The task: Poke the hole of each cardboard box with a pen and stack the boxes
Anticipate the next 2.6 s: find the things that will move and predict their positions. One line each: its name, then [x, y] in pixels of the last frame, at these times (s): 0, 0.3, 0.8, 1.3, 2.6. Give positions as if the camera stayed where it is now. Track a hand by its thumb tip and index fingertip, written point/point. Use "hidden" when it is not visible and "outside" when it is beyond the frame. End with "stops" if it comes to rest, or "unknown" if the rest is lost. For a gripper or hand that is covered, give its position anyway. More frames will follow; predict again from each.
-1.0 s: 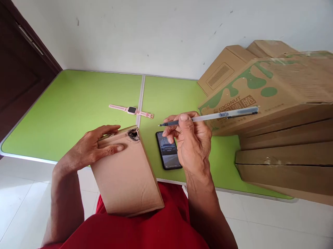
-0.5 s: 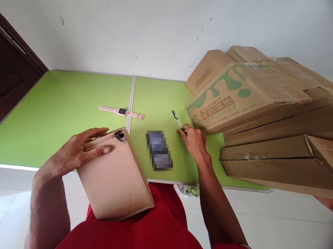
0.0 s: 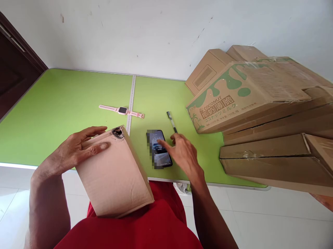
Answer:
black smartphone: [159, 149] [156, 148] [172, 141] [126, 164] [161, 144]
plain cardboard box: [114, 174] [113, 175] [113, 174] [93, 184] [114, 177]
right hand: [163, 141]/[170, 139] [151, 152]/[159, 149] [170, 139]/[160, 133] [139, 140]/[108, 154] [163, 133]/[154, 141]

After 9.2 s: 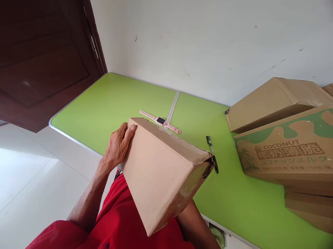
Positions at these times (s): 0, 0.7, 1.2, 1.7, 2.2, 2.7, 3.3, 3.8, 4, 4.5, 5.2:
small taped cardboard box: [164, 173] [146, 175] [134, 176] [141, 220] [136, 230] [127, 216] [134, 214] [145, 217] [150, 213] [149, 221] [154, 233]

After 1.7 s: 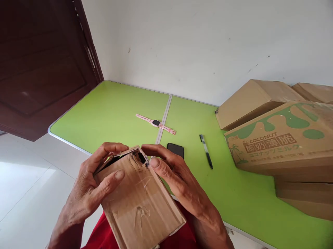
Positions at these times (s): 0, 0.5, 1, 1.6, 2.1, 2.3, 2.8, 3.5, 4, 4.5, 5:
black and clear pen: [206, 151] [206, 151] [206, 151] [206, 151] [206, 151] [206, 151] [210, 150] [227, 218] [219, 214] [248, 220] [212, 149]
small taped cardboard box: [138, 201] [133, 209] [124, 203] [130, 201] [138, 202] [142, 199] [142, 204] [147, 211] [150, 211] [150, 211] [151, 207]
left hand: [127, 163]/[127, 153] [140, 163]/[134, 158] [137, 158]/[124, 161] [124, 166]/[133, 163] [132, 169]/[140, 166] [134, 167]/[138, 152] [140, 169]/[143, 158] [141, 170]/[156, 164] [144, 170]/[158, 164] [145, 169]/[156, 164] [147, 163]/[155, 163]
right hand: [146, 156]/[138, 149] [148, 170]/[141, 173] [132, 172]/[131, 174] [142, 172]/[137, 174] [150, 165]/[143, 176] [197, 145]/[193, 151] [210, 155]/[211, 160] [181, 194]/[182, 189] [178, 193]/[174, 192] [204, 199]/[205, 204] [205, 152]/[205, 162]

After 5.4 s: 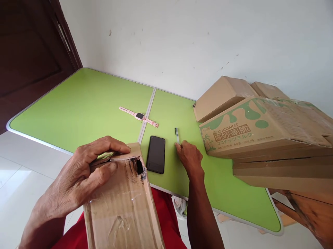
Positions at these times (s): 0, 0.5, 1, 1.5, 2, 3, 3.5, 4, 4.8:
black smartphone: [156, 154] [155, 153] [153, 150] [180, 161] [161, 172] [223, 178] [169, 169] [160, 162] [173, 160]
small taped cardboard box: [124, 202] [117, 194] [120, 203] [124, 202] [122, 178] [118, 143] hidden hidden [125, 147]
left hand: [120, 162]/[132, 158] [115, 156]/[125, 154] [117, 161]/[128, 158] [110, 184]/[115, 147] unknown
right hand: [177, 142]/[179, 146] [150, 148]/[162, 148] [149, 150]/[153, 151] [177, 160]/[166, 151] [152, 168]/[139, 158] [220, 148]/[173, 154] [189, 151]/[169, 177] [182, 146]/[156, 160] [182, 145]/[171, 153]

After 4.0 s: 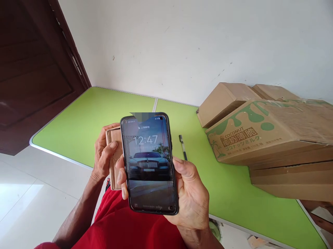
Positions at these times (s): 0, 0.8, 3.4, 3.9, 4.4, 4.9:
black smartphone: hidden [179, 168] [168, 152] stops
small taped cardboard box: hidden [130, 156] [89, 103] [87, 84] [86, 73] [88, 68]
right hand: [172, 152]/[153, 165] [186, 153]/[177, 162] [110, 111]/[110, 115] [107, 105]/[106, 111] [119, 106]/[117, 114] [139, 122]/[136, 131]

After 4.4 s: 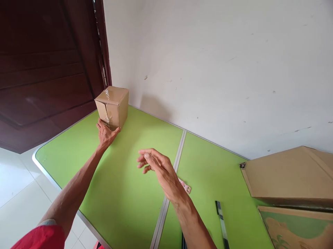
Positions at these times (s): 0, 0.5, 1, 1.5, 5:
small taped cardboard box: [112, 107] [117, 94] [122, 105] [128, 120] [128, 120]
green-printed coconut cardboard box: [299, 230] [299, 230] [299, 230] [299, 230] [80, 248]
left hand: [120, 129]/[102, 116] [116, 117]/[104, 105] unknown
right hand: [143, 152]/[136, 155] [164, 177]/[155, 182] [159, 180]/[150, 186] [237, 209]/[215, 202] outside/[164, 237]

